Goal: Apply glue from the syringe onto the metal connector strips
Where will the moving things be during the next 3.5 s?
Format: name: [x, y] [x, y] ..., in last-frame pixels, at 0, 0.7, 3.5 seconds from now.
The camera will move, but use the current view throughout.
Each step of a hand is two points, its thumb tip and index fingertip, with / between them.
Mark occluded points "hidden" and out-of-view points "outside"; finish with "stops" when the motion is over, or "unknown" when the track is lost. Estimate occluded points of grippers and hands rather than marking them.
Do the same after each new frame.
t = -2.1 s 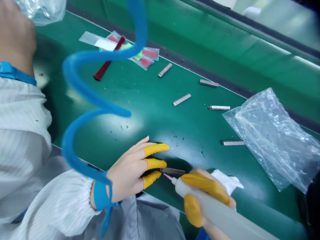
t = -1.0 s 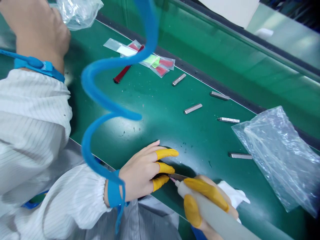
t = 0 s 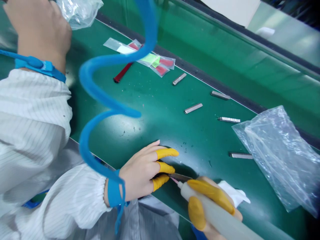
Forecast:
metal connector strip: [179, 177] [180, 177] [172, 167]
left hand: [169, 174]/[175, 173] [170, 175]/[175, 173] [180, 172]/[178, 166]
right hand: [190, 190]/[189, 191] [192, 190]/[191, 187] [262, 202]/[252, 165]

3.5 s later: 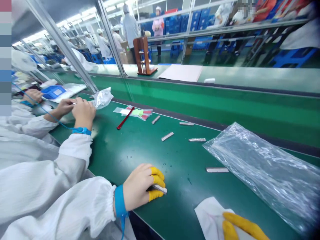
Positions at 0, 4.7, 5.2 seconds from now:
white glue syringe with pink tip: [241, 233] hidden [206, 211]

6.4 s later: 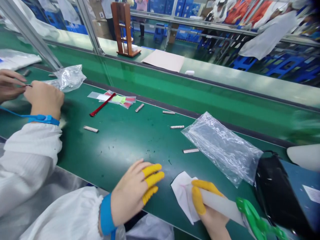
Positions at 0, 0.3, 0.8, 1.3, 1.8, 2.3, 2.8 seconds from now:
white glue syringe with pink tip: [222, 206] [221, 212] [222, 215] [219, 212] [215, 203] [198, 202] [197, 199]
white wiping cloth: [184, 195] [186, 192] [190, 188] [186, 183] stops
left hand: [153, 181]/[160, 172] [172, 214]/[180, 195] [182, 212]/[183, 195] [148, 182]/[154, 166] [171, 134]/[175, 122] [172, 129]/[179, 126] [173, 136]/[179, 133]
right hand: [193, 188]/[195, 182] [191, 187]/[191, 189] [194, 190]/[194, 190] [183, 191]/[183, 187] [194, 186]/[192, 188] [186, 187]/[184, 188] [186, 189]/[184, 186]

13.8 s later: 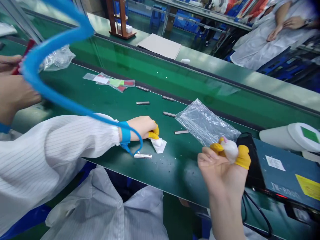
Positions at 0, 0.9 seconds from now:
white glue syringe with pink tip: [230, 149] [257, 164]
white wiping cloth: [158, 144] [150, 143]
left hand: [155, 136]/[155, 137] [172, 112]/[176, 114]
right hand: [244, 144]/[220, 141] [253, 140]/[226, 129]

